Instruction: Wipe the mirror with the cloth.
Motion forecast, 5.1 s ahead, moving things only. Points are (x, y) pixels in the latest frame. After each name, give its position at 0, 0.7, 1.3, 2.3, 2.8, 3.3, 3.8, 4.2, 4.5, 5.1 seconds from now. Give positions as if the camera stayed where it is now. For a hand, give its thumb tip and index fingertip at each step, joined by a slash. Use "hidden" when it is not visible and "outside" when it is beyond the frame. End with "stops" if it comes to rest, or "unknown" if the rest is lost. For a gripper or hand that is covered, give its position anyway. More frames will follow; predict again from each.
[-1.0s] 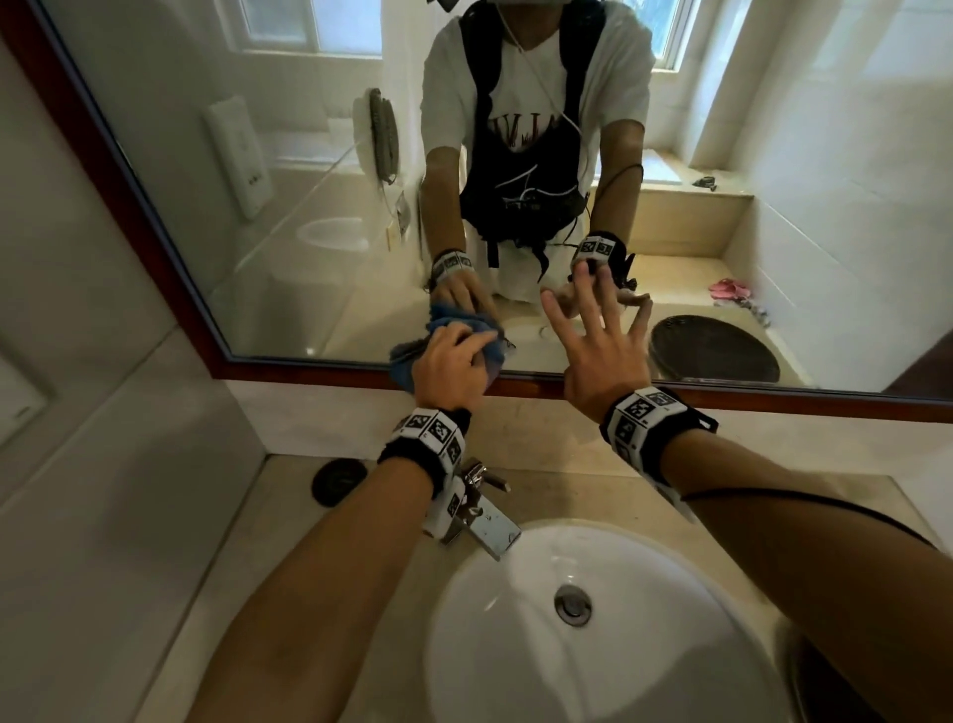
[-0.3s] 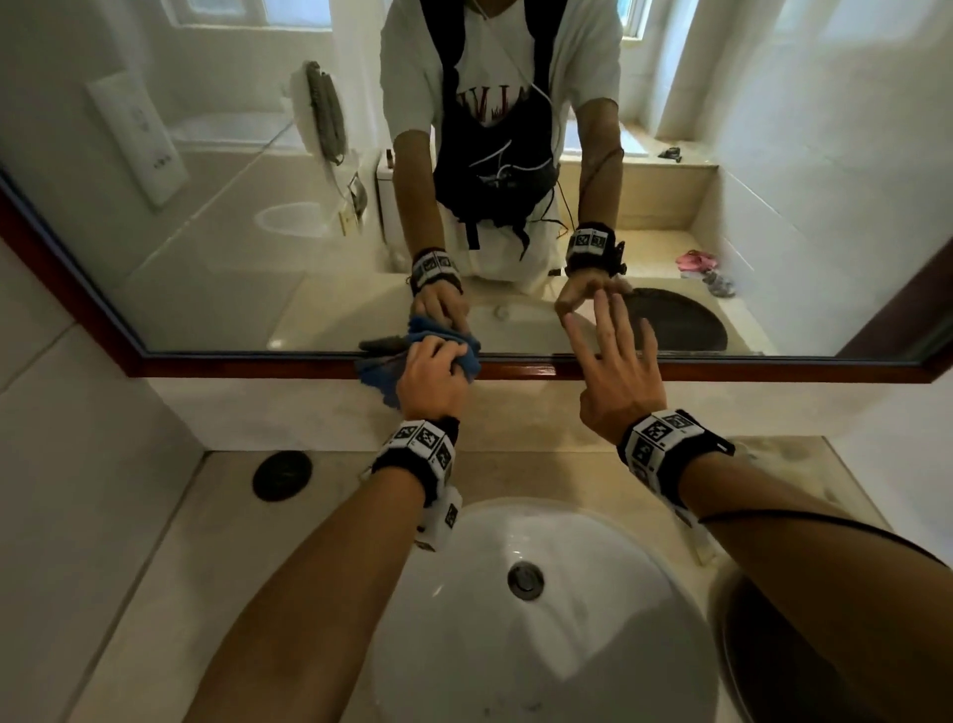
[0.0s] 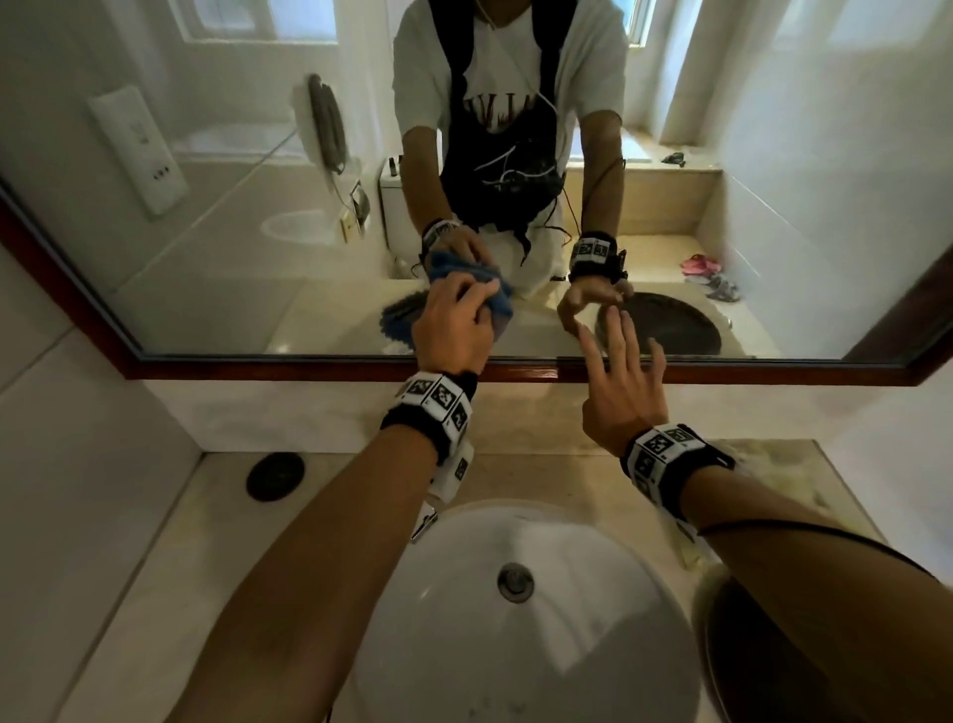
blue cloth: (456, 298) (547, 326) (574, 363) (693, 341) (706, 361) (770, 327) (786, 357) (818, 353) (898, 286) (852, 364)
left hand: (484, 306)/(490, 292) (556, 322)/(562, 313) (605, 364)/(606, 364) (701, 328)/(704, 319) (717, 351)/(724, 339) (779, 311)/(785, 286) (790, 354)/(796, 345) (825, 339)/(832, 323) (913, 280)/(924, 261) (859, 355)/(868, 344)
right hand: (597, 406)/(589, 329) (628, 395)/(646, 329) (683, 406)/(709, 344) (758, 408)/(789, 348) (767, 404)/(800, 349) (785, 403)/(821, 353) (826, 424)/(866, 376) (872, 428)/(919, 377) (871, 421)/(920, 373) (904, 428)/(951, 383)

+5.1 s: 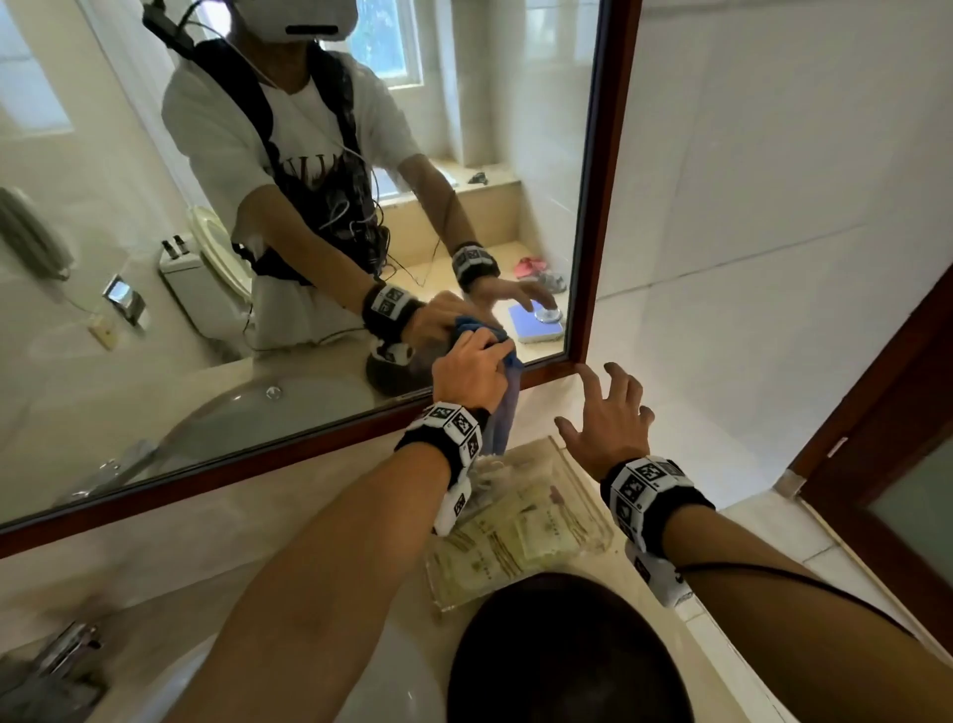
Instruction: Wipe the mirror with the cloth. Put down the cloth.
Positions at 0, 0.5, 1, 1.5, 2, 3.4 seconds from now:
blue cloth: (497, 376) (566, 264) (540, 349) (479, 407) (379, 446) outside
left hand: (498, 366)/(506, 353) (570, 268)/(581, 250) (558, 375)/(555, 370) (475, 406)/(485, 391) (372, 435)/(380, 414) (411, 704)/(416, 660)
right hand: (561, 420)/(584, 367) (580, 410)/(608, 360) (586, 421)/(616, 373) (551, 455)/(580, 404) (501, 491)/(527, 436) (475, 706)/(474, 687)

